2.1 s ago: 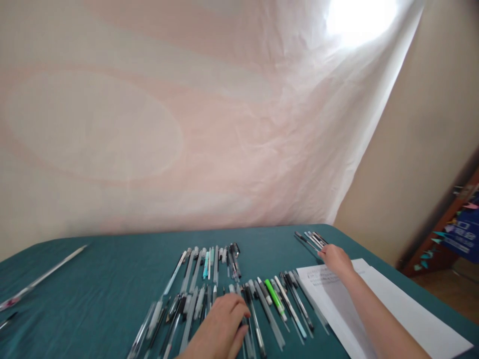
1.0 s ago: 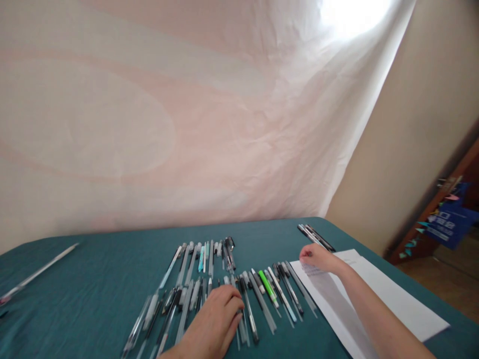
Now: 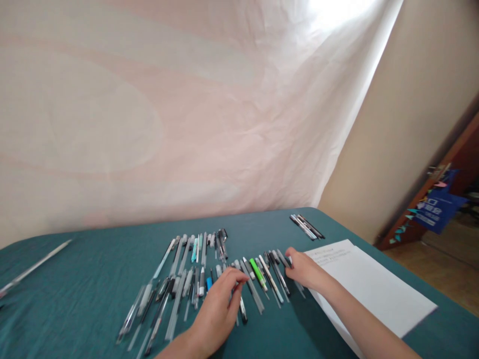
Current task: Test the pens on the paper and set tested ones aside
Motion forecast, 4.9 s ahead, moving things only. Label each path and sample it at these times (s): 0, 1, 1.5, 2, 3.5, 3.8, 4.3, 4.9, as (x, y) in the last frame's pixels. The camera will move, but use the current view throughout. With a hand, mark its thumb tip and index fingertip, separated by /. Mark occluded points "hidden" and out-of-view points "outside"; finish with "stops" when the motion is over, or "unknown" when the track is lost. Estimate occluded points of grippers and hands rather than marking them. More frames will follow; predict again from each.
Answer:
frosted grey pen: (293, 274) (252, 304) (214, 258) (217, 259) (232, 261) stops
thin pale pen refill: hidden (263, 346) (264, 334) (252, 282) hidden hidden hidden hidden
left hand: (241, 286)/(252, 284) (252, 288)/(256, 284) (205, 247)/(208, 242) (207, 253)/(210, 249) (219, 264)/(225, 258) (221, 265)/(225, 260) stops
right hand: (292, 269)/(287, 259) (244, 308)/(248, 321) (248, 314)/(253, 319) (258, 287)/(264, 297) (281, 261)/(276, 264) (280, 263)/(276, 266) (288, 268)/(280, 268) (261, 269)/(260, 261)

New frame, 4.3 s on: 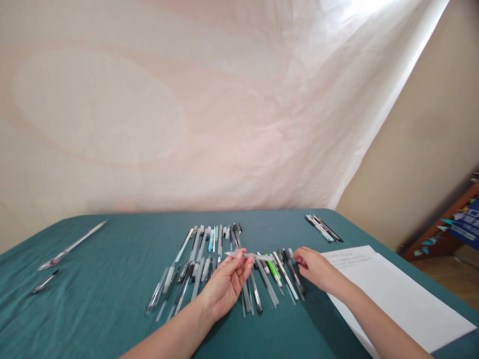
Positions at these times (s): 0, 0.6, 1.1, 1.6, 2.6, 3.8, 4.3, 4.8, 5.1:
right hand: (304, 265)/(295, 264) (280, 262)/(278, 255) (278, 265)/(273, 262) (279, 263)/(274, 261) (278, 260)/(279, 280) (281, 257)/(279, 274) (281, 259)/(280, 274) (275, 266)/(278, 276) (276, 263)/(276, 276)

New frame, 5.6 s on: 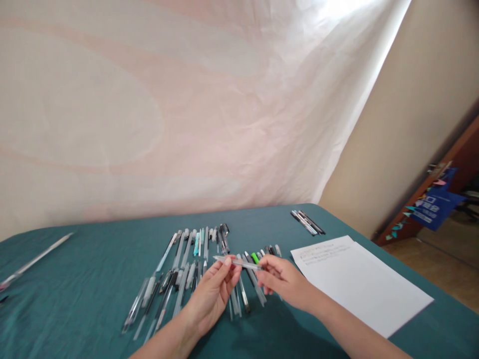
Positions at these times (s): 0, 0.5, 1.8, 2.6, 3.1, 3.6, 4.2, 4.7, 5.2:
frosted grey pen: (239, 262) (282, 259) (339, 235) (350, 244) stops
left hand: (230, 262)/(233, 257) (248, 283)/(252, 296) (250, 296)/(256, 301) (252, 294)/(258, 298) (253, 297)/(260, 299) stops
right hand: (258, 273)/(256, 276) (272, 265)/(260, 255) (329, 231)/(329, 236) (337, 244)/(340, 247) (338, 245)/(342, 251) stops

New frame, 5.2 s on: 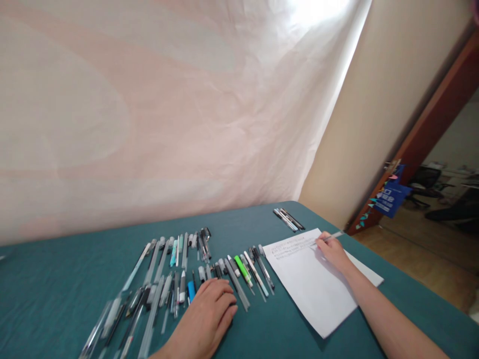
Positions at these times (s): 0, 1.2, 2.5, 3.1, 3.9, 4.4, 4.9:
frosted grey pen: (327, 239) (328, 239) (224, 292) (223, 312) (225, 306) stops
left hand: (235, 308)/(242, 308) (233, 308)/(243, 304) (212, 276)/(221, 275) (200, 266)/(199, 264) (211, 275)/(209, 262) (212, 280)/(210, 259) (207, 273)/(207, 261)
right hand: (318, 241)/(320, 246) (317, 238)/(319, 244) (217, 289)/(212, 293) (218, 304)/(215, 306) (220, 289)/(209, 289) (221, 290)/(208, 284) (218, 289)/(206, 286)

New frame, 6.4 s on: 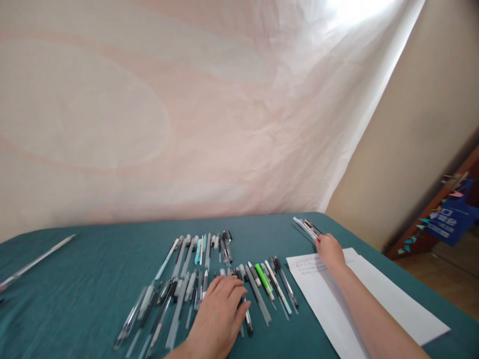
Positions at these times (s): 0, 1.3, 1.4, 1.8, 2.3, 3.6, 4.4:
clear pen with black grip: (285, 282) (285, 282) (287, 282) (289, 281) (271, 278) (260, 275) (248, 271)
black ink refill: hidden hidden hidden hidden hidden (294, 235) (259, 252)
left hand: (246, 301)/(254, 294) (246, 304)/(252, 300) (246, 304)/(252, 300) (245, 305)/(254, 302) (247, 305)/(252, 290) (252, 301)/(251, 300) (247, 288)/(246, 288)
right hand: (316, 240)/(317, 244) (283, 275)/(282, 264) (286, 278)/(282, 264) (286, 276)/(283, 264) (264, 272)/(259, 264) (297, 227)/(295, 231) (277, 265)/(277, 272)

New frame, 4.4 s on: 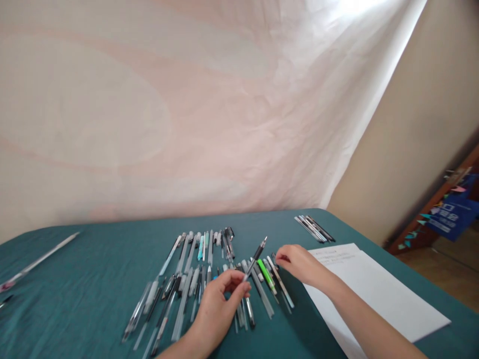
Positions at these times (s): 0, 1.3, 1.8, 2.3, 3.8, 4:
small metal pen tip: hidden (284, 242) (274, 243) (272, 244) (266, 245) (265, 248)
left hand: (250, 283)/(249, 283) (246, 286)/(247, 288) (247, 287)/(249, 289) (247, 286)/(249, 289) (246, 286)/(248, 291) (246, 288)/(248, 293)
right hand: (279, 260)/(279, 267) (286, 240)/(284, 240) (277, 241)/(276, 233) (275, 243)/(275, 235) (269, 247)/(260, 240) (266, 249)/(260, 248)

